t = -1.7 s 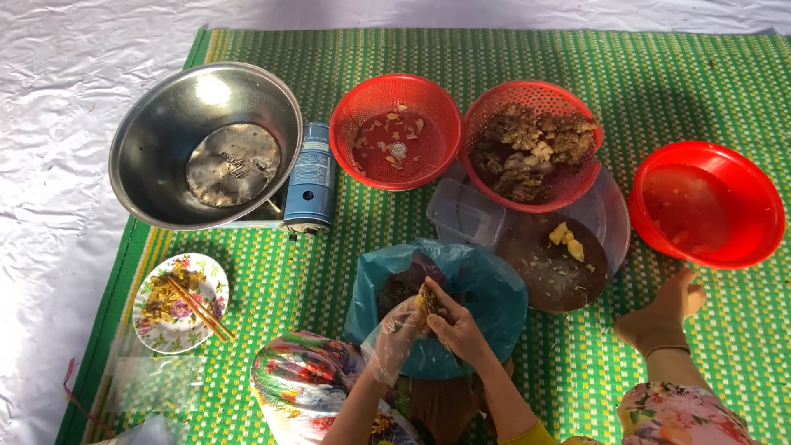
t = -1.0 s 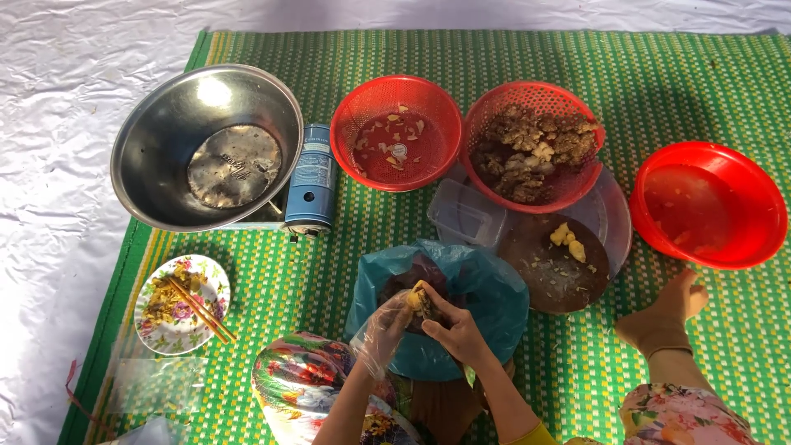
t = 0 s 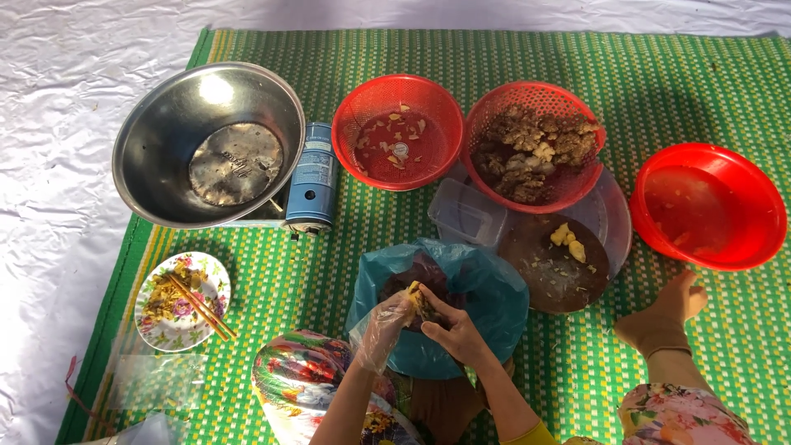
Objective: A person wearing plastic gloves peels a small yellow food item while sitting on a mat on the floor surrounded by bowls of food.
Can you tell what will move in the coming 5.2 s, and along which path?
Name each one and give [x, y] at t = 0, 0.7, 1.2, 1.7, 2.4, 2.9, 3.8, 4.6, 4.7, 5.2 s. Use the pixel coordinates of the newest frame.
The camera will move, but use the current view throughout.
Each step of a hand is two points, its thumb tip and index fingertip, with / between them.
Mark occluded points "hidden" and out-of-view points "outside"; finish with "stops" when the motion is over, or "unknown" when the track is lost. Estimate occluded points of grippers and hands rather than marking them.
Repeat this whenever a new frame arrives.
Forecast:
kitchen knife: [463, 366] [466, 361] [456, 354] [448, 354] [451, 356] [455, 361] [453, 360] [464, 353] [460, 350] [456, 362]
left hand: [408, 302]/[418, 307] [410, 306]/[416, 314] [417, 310]/[422, 303] [410, 296]/[428, 291] [422, 300]/[433, 294] [421, 297]/[433, 296] [424, 309]/[432, 291] [425, 314]/[433, 294] [423, 311]/[431, 293] [423, 315]/[422, 291]
right hand: [423, 327]/[421, 289] [438, 316]/[426, 291] [434, 314]/[427, 289] [421, 314]/[420, 276] [422, 318]/[424, 275] [421, 314]/[432, 271] [418, 314]/[427, 274] [446, 300]/[434, 276] [440, 304]/[432, 275] [420, 316]/[430, 272]

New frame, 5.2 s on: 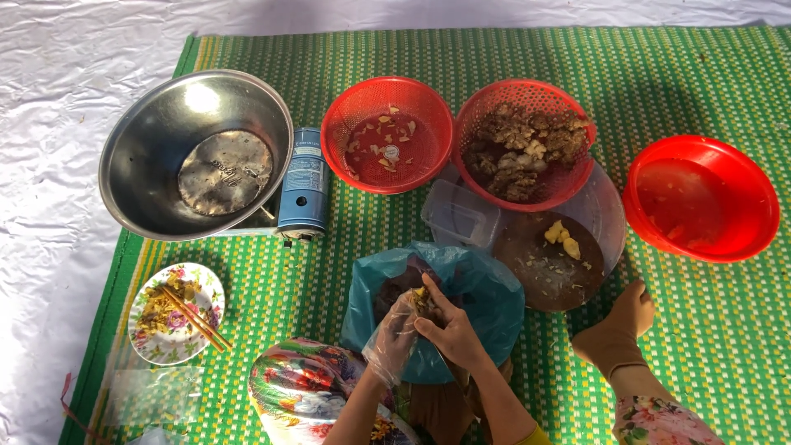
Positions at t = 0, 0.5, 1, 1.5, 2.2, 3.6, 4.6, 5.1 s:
partly peeled ginger root: [420, 300] [417, 304] [414, 305] [410, 304] [393, 297] [403, 307] [407, 306] [412, 308]
left hand: [419, 321]/[418, 296] [415, 321]/[416, 300] [413, 321]/[416, 301] [414, 319]/[416, 297] [388, 308]/[396, 293] [385, 297]/[394, 313] [392, 294]/[406, 295] [396, 299]/[410, 294]
right hand: [416, 323]/[424, 277] [414, 323]/[418, 285] [410, 328]/[414, 284] [417, 321]/[414, 289] [433, 310]/[418, 284] [401, 348]/[413, 279] [401, 343]/[416, 279] [404, 339]/[416, 286]

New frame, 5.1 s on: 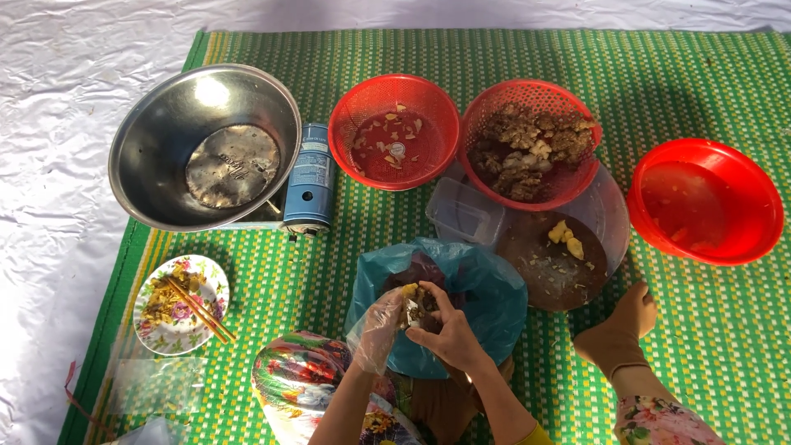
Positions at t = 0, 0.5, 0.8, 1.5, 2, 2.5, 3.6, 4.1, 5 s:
kitchen knife: [455, 373] [454, 374] [455, 374] [458, 375] [460, 374] [463, 370] [460, 378] [460, 377] [469, 366]
left hand: [400, 297]/[414, 292] [398, 298]/[409, 290] [404, 304]/[415, 297] [406, 304]/[416, 300] [404, 302]/[413, 308] [412, 310]/[423, 306] [399, 296]/[410, 302] stops
right hand: [408, 336]/[420, 284] [403, 342]/[418, 283] [408, 337]/[421, 288] [409, 334]/[418, 284] [409, 335]/[417, 284] [422, 321]/[417, 289] [408, 337]/[421, 280] [410, 332]/[421, 283] [442, 302]/[431, 278]

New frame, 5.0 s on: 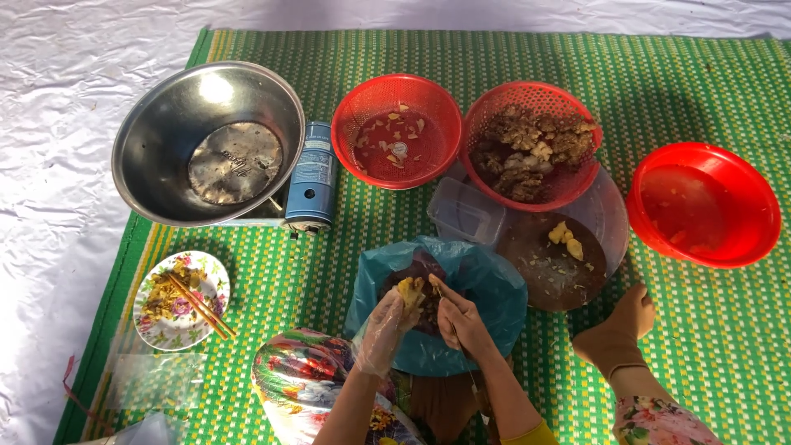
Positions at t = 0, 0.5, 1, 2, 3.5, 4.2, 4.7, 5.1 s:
partly peeled ginger root: [410, 297] [415, 298] [415, 297] [412, 299] [409, 318] [417, 306] stops
kitchen knife: [468, 363] [458, 358] [454, 374] [455, 377] [469, 377] stops
left hand: [399, 300]/[412, 296] [406, 301]/[420, 291] [403, 295]/[415, 292] [405, 306]/[417, 297] [400, 295]/[422, 301] [399, 285]/[410, 284] [396, 275]/[411, 275] [401, 279]/[413, 280]
right hand: [442, 300]/[431, 276] [435, 305]/[423, 279] [406, 333]/[429, 276] [405, 327]/[424, 280] [413, 343]/[404, 300] [423, 336]/[419, 288] [418, 340]/[417, 286] [415, 330]/[420, 287]

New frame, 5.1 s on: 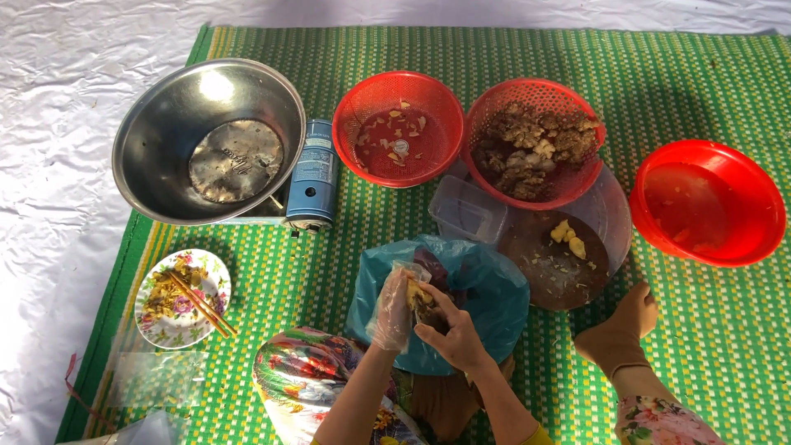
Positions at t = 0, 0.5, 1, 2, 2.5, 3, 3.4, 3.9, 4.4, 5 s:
kitchen knife: [467, 375] [464, 371] [465, 374] [461, 366] [457, 365] [458, 365] [458, 358] [462, 358] [462, 372] [456, 369]
right hand: [415, 330]/[421, 286] [419, 333]/[419, 287] [414, 323]/[420, 286] [437, 318]/[425, 281] [436, 322]/[423, 283] [436, 318]/[423, 281] [442, 313]/[425, 279] [447, 311]/[426, 280] [424, 329]/[419, 280] [423, 326]/[422, 282]

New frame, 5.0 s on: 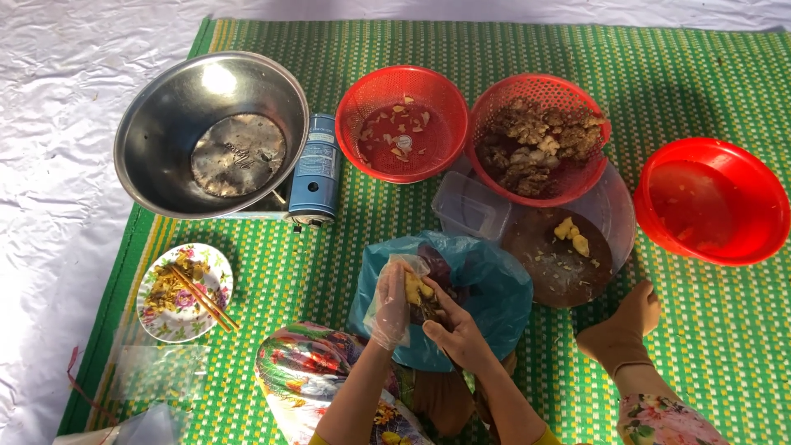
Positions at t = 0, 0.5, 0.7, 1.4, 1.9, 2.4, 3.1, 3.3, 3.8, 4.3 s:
left hand: [398, 269]/[412, 276] [397, 276]/[407, 278] [400, 290]/[394, 267] [398, 278]/[408, 279] [387, 270]/[404, 272] [389, 272]/[405, 272] [400, 286]/[403, 270] [409, 285]/[401, 264] [406, 279]/[416, 272] [390, 273]/[406, 270]
right hand: [425, 324]/[424, 280] [437, 308]/[438, 273] [432, 318]/[431, 274] [421, 313]/[429, 275] [422, 324]/[423, 276] [419, 320]/[423, 278] [425, 321]/[424, 276] [418, 325]/[421, 277] [418, 323]/[423, 281] [430, 317]/[426, 274]

